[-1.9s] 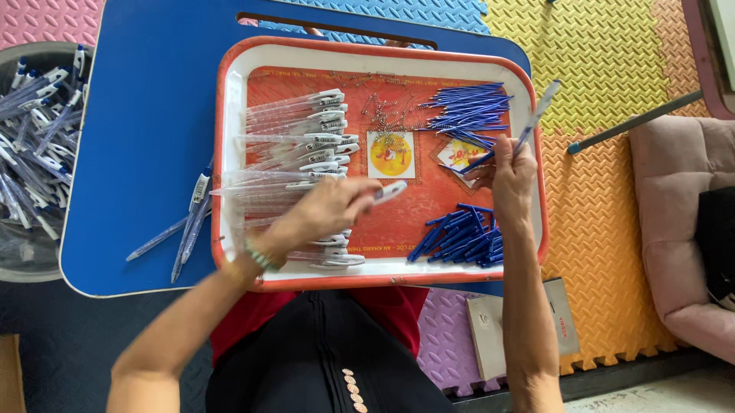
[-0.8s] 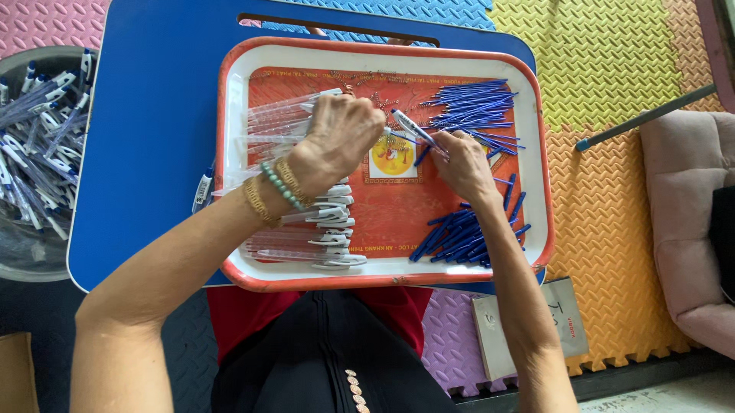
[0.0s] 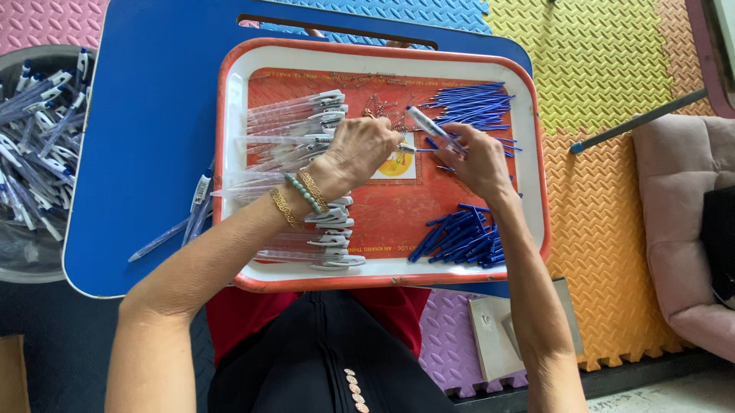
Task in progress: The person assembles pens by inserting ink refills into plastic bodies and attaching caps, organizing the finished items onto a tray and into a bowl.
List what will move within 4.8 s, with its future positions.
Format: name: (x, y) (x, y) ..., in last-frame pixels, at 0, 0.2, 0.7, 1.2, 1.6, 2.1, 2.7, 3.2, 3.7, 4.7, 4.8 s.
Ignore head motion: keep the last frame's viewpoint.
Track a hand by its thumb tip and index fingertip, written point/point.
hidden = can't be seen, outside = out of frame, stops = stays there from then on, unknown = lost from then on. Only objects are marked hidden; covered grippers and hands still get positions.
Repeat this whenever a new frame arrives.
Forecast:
clear pen with white clip and blue button: (434, 130) (426, 133) (420, 137) (509, 193) (489, 197) (406, 207) (405, 213) (386, 279) (388, 140) (529, 164) (479, 164)
clear pen barrel with white clip: (385, 146) (386, 142) (314, 141) hidden hidden hidden hidden hidden hidden hidden hidden
clear pen with white clip: (197, 206) (197, 206) (197, 206) (182, 224) (148, 206) (274, 229) (288, 228) (302, 226) (324, 243) (350, 200) (363, 186)
left hand: (377, 141)/(386, 147) (374, 143)/(383, 145) (310, 165)/(317, 156) (205, 216)/(195, 189) (191, 190)/(182, 171) (306, 216)/(323, 185) (328, 230)/(337, 191) (334, 222)/(340, 192) (352, 241)/(365, 213) (357, 209)/(367, 196) (364, 185)/(371, 179)
right hand: (435, 155)/(444, 133) (437, 151)/(441, 141) (427, 155)/(438, 146) (499, 199)/(493, 214) (462, 188)/(459, 193) (351, 206)/(359, 199) (331, 212)/(347, 207) (330, 226)/(338, 234) (373, 163)/(369, 183) (491, 170)/(478, 188) (454, 166)/(432, 175)

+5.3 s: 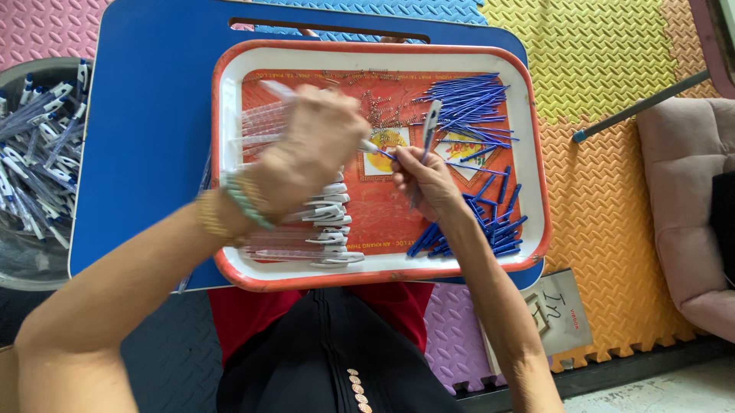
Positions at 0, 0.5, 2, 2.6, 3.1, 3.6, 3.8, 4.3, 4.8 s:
clear pen with white clip and blue button: (426, 143) (429, 123) (469, 131) (473, 127) (479, 124) (422, 94) (440, 111) (436, 104) (434, 114)
clear pen with white clip: (327, 120) (299, 144) hidden hidden hidden hidden hidden hidden hidden
left hand: (340, 135)/(345, 138) (277, 164)/(286, 154) (426, 124)/(429, 116) (439, 117)/(439, 112) (404, 123)/(403, 118) (392, 120)/(391, 113) (392, 151)/(385, 116) (397, 128)/(397, 104) (414, 126)/(411, 121)
right hand: (399, 151)/(393, 157) (409, 139)/(406, 141) (463, 148)/(468, 142) (467, 144)/(471, 139) (475, 140)/(482, 133) (426, 115)/(429, 106) (438, 127)/(442, 117) (426, 129)/(435, 112) (436, 131)/(437, 118)

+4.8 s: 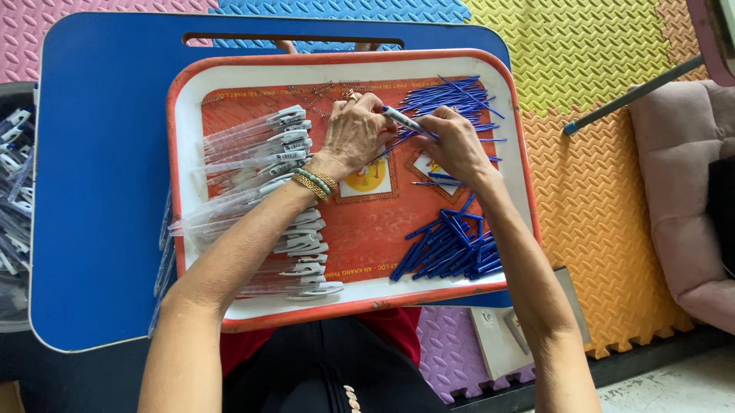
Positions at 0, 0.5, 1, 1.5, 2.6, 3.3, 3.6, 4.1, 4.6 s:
clear pen with white clip and blue button: (410, 124) (458, 139) (473, 108) (511, 220) (276, 205) (397, 246) (427, 252) (425, 254) (409, 248)
clear pen with white clip: hidden hidden hidden (154, 257) (181, 248) (200, 255) (305, 245) (326, 252) (325, 257)
left hand: (391, 136)/(388, 131) (349, 157)/(346, 120) (317, 116)/(312, 88) (152, 215)/(151, 199) (180, 204)/(173, 181) (202, 249)/(210, 222) (309, 254)/(318, 220) (328, 270)/(333, 213) (335, 267)/(342, 226)
right hand: (413, 142)/(413, 128) (451, 162)/(461, 139) (459, 124)/(483, 130) (515, 213)/(470, 211) (283, 209)/(261, 185) (336, 256)/(341, 239) (373, 253)/(380, 247) (354, 247)/(375, 242) (343, 246)/(363, 242)

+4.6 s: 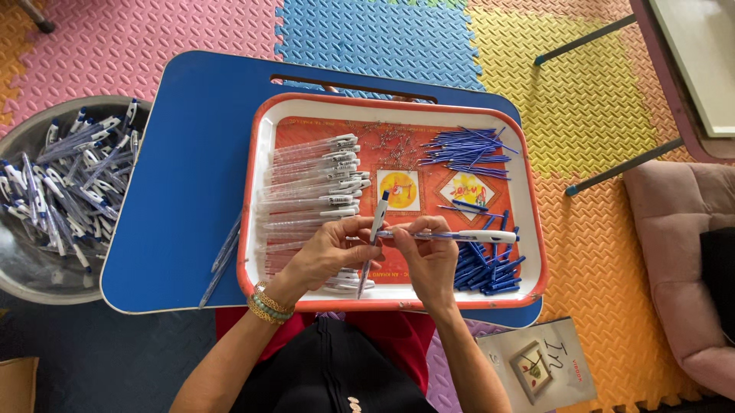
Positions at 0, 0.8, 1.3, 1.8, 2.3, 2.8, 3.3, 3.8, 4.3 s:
clear pen with white clip and blue button: (448, 235) (444, 235) (445, 238) (407, 307) (433, 192) (458, 187) (458, 233) (434, 230) (427, 194)
clear pen with white clip: (373, 243) (368, 242) (369, 242) (366, 247) (363, 245) (360, 273) (353, 261) (371, 256) (378, 232)
left hand: (382, 250)/(389, 220) (373, 242)/(386, 217) (376, 245)/(386, 220) (377, 243)/(385, 223) (368, 248)/(387, 232) (377, 260)/(395, 237) (362, 239)/(378, 223) (383, 239)/(397, 232) (391, 233)/(395, 222)
right hand: (394, 230)/(410, 229) (397, 228)/(408, 227) (390, 229)/(403, 230) (375, 254)/(375, 260) (397, 219)/(386, 214) (436, 194)/(421, 211) (455, 245)/(467, 245) (415, 232)/(409, 238) (415, 209)/(399, 213)

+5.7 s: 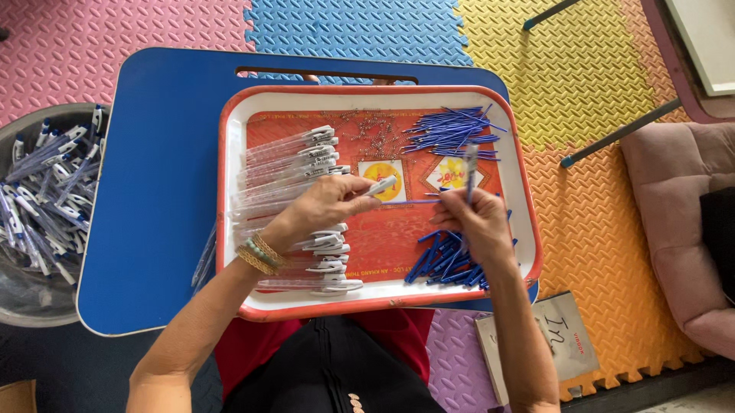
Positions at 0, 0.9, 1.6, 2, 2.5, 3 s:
clear pen with white clip and blue button: (470, 178) (489, 150) (418, 169) (389, 147) (422, 176) (419, 192)
clear pen with white clip: (362, 196) (369, 179) (333, 161) (301, 185) hidden hidden
left hand: (379, 203)/(381, 192) (377, 190)/(383, 172) (351, 172)/(357, 171) (312, 203)/(319, 188) (212, 231)/(210, 208) (221, 247)/(213, 216)
right hand: (447, 195)/(445, 197) (466, 150)/(462, 143) (409, 173)/(399, 180) (382, 168)/(386, 156) (405, 192)/(411, 187) (398, 205)/(400, 206)

